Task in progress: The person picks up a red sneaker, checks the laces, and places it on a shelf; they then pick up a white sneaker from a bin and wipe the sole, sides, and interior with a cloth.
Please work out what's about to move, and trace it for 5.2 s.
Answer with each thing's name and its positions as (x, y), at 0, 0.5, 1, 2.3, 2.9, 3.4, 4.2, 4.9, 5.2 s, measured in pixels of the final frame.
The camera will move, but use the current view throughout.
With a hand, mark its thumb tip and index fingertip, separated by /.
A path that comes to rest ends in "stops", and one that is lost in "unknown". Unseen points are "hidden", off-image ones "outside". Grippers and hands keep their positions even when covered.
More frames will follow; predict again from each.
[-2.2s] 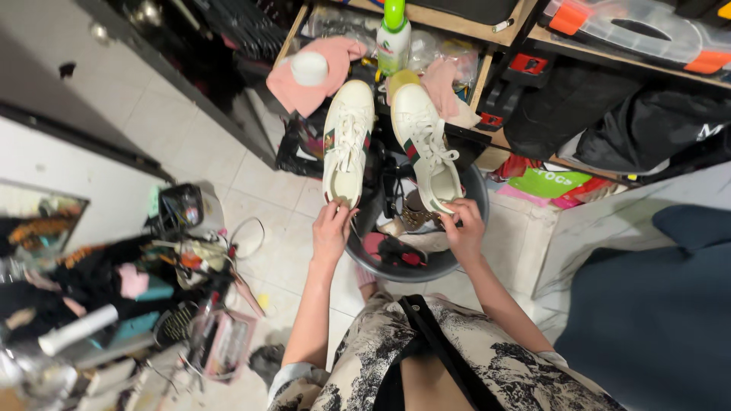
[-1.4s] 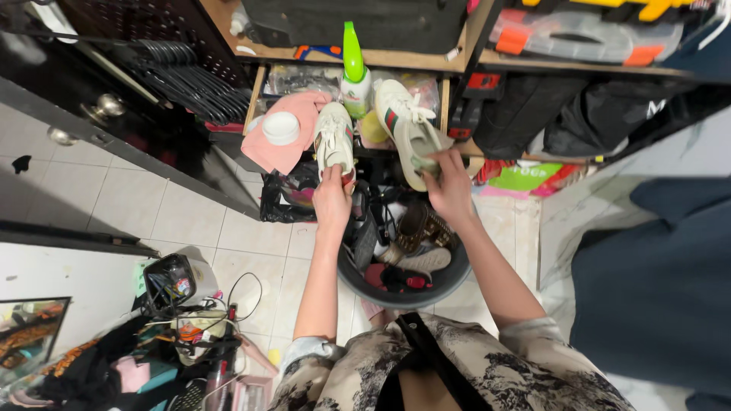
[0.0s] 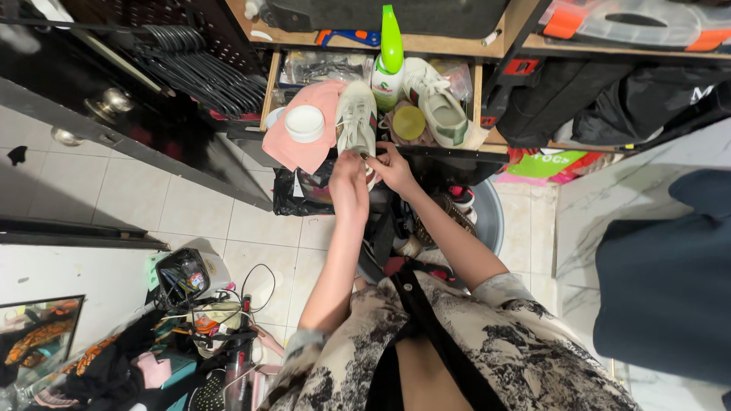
white sneaker with green-red stripe: (356, 128) (360, 124) (359, 129) (355, 120) (329, 111) (315, 129) (253, 164) (253, 161) (260, 153)
pink cleaning cloth: (300, 131) (300, 131) (300, 131) (300, 131) (300, 131) (300, 131) (300, 131) (306, 121) (319, 82)
crumpled dusty-pink rag: (394, 126) (394, 126) hidden (400, 128) (425, 88) (432, 118) (378, 123) stops
round white jar: (304, 123) (304, 123) (304, 123) (304, 123) (304, 123) (304, 121) (304, 116) (355, 112) (355, 112)
small yellow-lidded jar: (408, 122) (408, 122) (402, 130) (382, 121) stops
left hand: (354, 160)/(350, 154) (351, 144)/(361, 142) (351, 128)/(363, 123) (338, 128)/(348, 123) (313, 150)/(325, 137) (287, 165)/(305, 141) (233, 203)/(252, 177) (233, 196)/(250, 171) (240, 186)/(258, 162)
right hand: (369, 162)/(377, 147) (397, 163)/(390, 151) (413, 134)/(409, 120) (407, 130)/(407, 115) (458, 74)/(448, 64) (434, 96)/(440, 78) (298, 134)/(308, 98) (318, 116)/(316, 113) (345, 50)/(336, 48)

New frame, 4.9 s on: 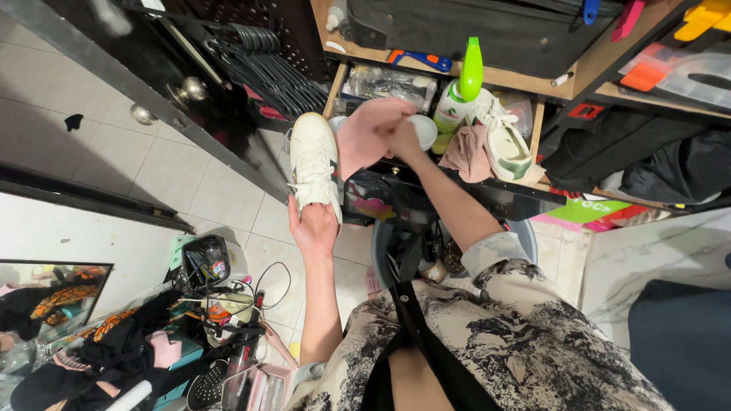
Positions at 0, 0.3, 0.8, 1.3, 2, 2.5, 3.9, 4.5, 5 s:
white sneaker with green-red stripe: (314, 166) (324, 160) (383, 135) (390, 145) stops
pink cleaning cloth: (365, 135) (392, 102) (496, 126) (555, 198) (505, 170) (478, 228) (311, 164) (428, 158) (564, 216)
second pink cloth: hidden hidden hidden hidden (530, 182) (567, 153) (372, 65) (378, 72) (378, 72)
left hand: (288, 196)/(307, 174) (298, 189)/(318, 168) (362, 126)/(380, 120) (492, 208)/(468, 150) (404, 111)/(402, 94) (411, 175)/(412, 159) (276, 138)/(292, 126) (378, 123)/(398, 116) (477, 166)/(484, 155)
right hand: (376, 131)/(374, 128) (420, 74)/(411, 70) (550, 101)/(532, 92) (530, 165)/(523, 153) (610, 155)/(590, 152) (659, 146)/(644, 131) (374, 94)/(374, 90) (431, 155)/(428, 154) (535, 160)/(536, 155)

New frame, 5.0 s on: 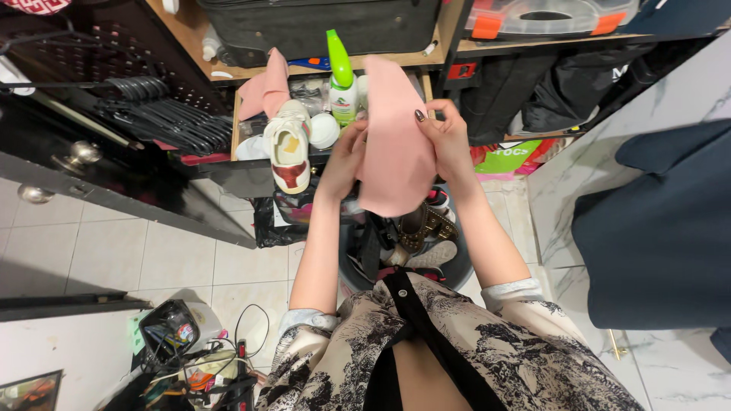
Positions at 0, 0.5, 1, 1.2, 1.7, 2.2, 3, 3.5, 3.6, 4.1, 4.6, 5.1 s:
pink cleaning cloth: (395, 139) (394, 169) (413, 128) (404, 144) (426, 152) (447, 130) (426, 127) (418, 119) (409, 123) (366, 154) (268, 164) (262, 108)
spray bottle with green trigger: (342, 85) (342, 85) (342, 85) (342, 85) (342, 85) (342, 85) (342, 85) (342, 85) (342, 85) (342, 85) (352, 89) (359, 84)
left hand: (371, 139)/(375, 128) (379, 131)/(386, 116) (356, 135)/(338, 89) (370, 183)/(342, 123) (374, 169)/(344, 148) (395, 148)/(414, 144) (360, 124)/(365, 95) (377, 129)/(377, 109) (402, 137)/(396, 114) (347, 153)/(332, 135) (244, 177)/(255, 158) (228, 107)/(253, 91)
right hand: (421, 120)/(420, 116) (420, 168)/(387, 167) (505, 135)/(445, 122) (464, 128)/(434, 118) (466, 119)/(449, 110) (494, 96)/(474, 80) (504, 94)/(512, 62) (472, 106)/(471, 103) (428, 128)/(427, 124) (386, 133)/(383, 121) (341, 94)/(353, 54) (359, 63)/(357, 21)

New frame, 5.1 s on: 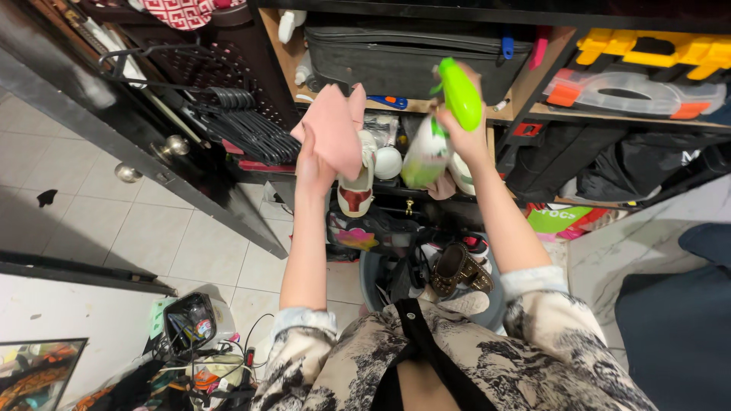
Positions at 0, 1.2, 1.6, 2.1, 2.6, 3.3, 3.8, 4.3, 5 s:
white sneaker with green-red stripe: (358, 177) (358, 177) (358, 177) (358, 177) (358, 177) (358, 177) (356, 166) (354, 164) (604, 169)
pink cleaning cloth: (332, 131) (401, 133) (395, 131) (372, 147) (356, 176) (397, 165) (427, 177) (448, 181) (588, 213)
spray bottle with green trigger: (439, 131) (492, 230) (491, 237) (472, 177) (424, 124) stops
left hand: (304, 126)/(327, 113) (365, 119)/(392, 108) (352, 119)/(381, 105) (327, 140)/(358, 123) (313, 170)/(340, 156) (361, 155)/(378, 147) (337, 166)/(342, 161) (321, 152)/(336, 141) (456, 173)/(479, 150)
right hand: (441, 111)/(448, 72) (480, 198)/(478, 181) (479, 201)/(475, 184) (467, 155)/(472, 129) (414, 110)/(435, 87) (447, 144)/(415, 137) (454, 166)/(439, 157) (496, 171)/(464, 158) (659, 226)/(622, 192)

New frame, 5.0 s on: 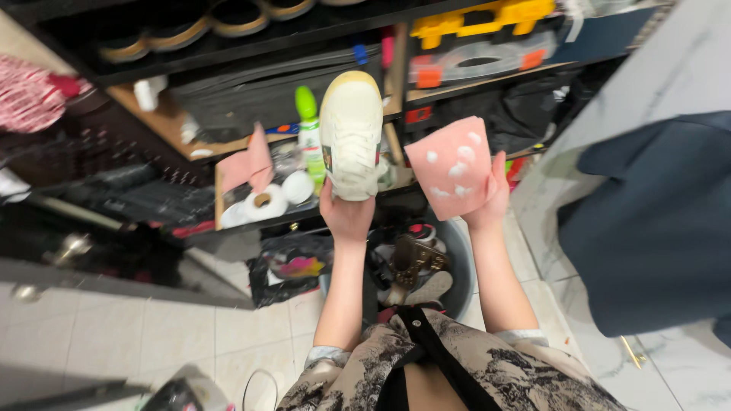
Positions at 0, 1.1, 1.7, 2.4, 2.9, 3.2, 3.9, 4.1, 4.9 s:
white sneaker with green-red stripe: (352, 135) (452, 191) (384, 188) (447, 209) (475, 242) (459, 241) (470, 240) (474, 231) (449, 215)
pink cleaning cloth: (452, 167) (478, 160) (428, 171) (479, 192) (607, 178) (530, 189) (599, 240) (526, 197) (475, 250)
left hand: (324, 176)/(337, 150) (439, 245)/(454, 226) (414, 245)/(427, 231) (417, 227)/(446, 219) (428, 224)/(470, 216) (425, 222)/(463, 216) (407, 205)/(470, 205) (417, 207)/(474, 201) (396, 197)/(462, 180)
right hand: (503, 156)/(467, 140) (470, 192)/(448, 168) (419, 193)/(406, 170) (469, 219)/(471, 189) (601, 196)/(628, 171) (517, 231)/(519, 194) (626, 278)/(611, 257) (501, 230)/(502, 198) (473, 269)/(470, 243)

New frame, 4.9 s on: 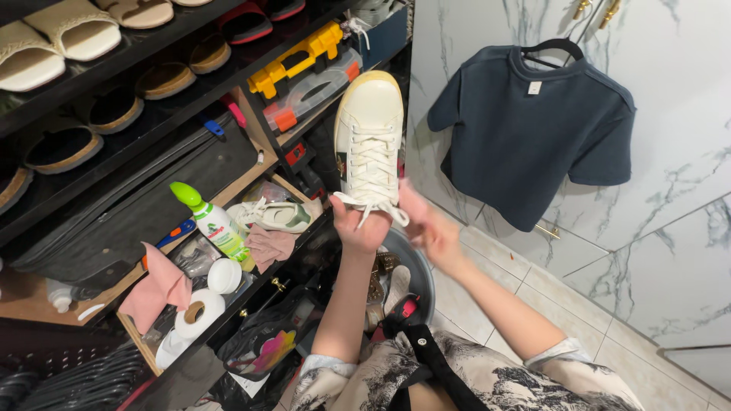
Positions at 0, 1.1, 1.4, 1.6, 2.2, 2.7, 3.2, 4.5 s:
white sneaker with green-red stripe: (370, 146) (373, 164) (347, 157) (339, 160) (380, 153) (381, 162) (399, 179) (383, 207)
pink cleaning cloth: (413, 205) (442, 111) (380, 167) (396, 206) (385, 196) (390, 158) (434, 103) (436, 166)
left hand: (329, 198)/(369, 158) (316, 188)/(352, 161) (311, 187)/(338, 155) (304, 185)/(326, 156) (340, 180)/(372, 153) (339, 179)/(377, 153) (399, 211)/(409, 198) (428, 221)/(427, 207)
right hand: (422, 220)/(408, 204) (454, 119)/(443, 120) (385, 199)/(374, 165) (396, 235)/(384, 212) (376, 220)/(363, 191) (391, 190)/(374, 162) (425, 137)/(415, 107) (441, 208)/(424, 172)

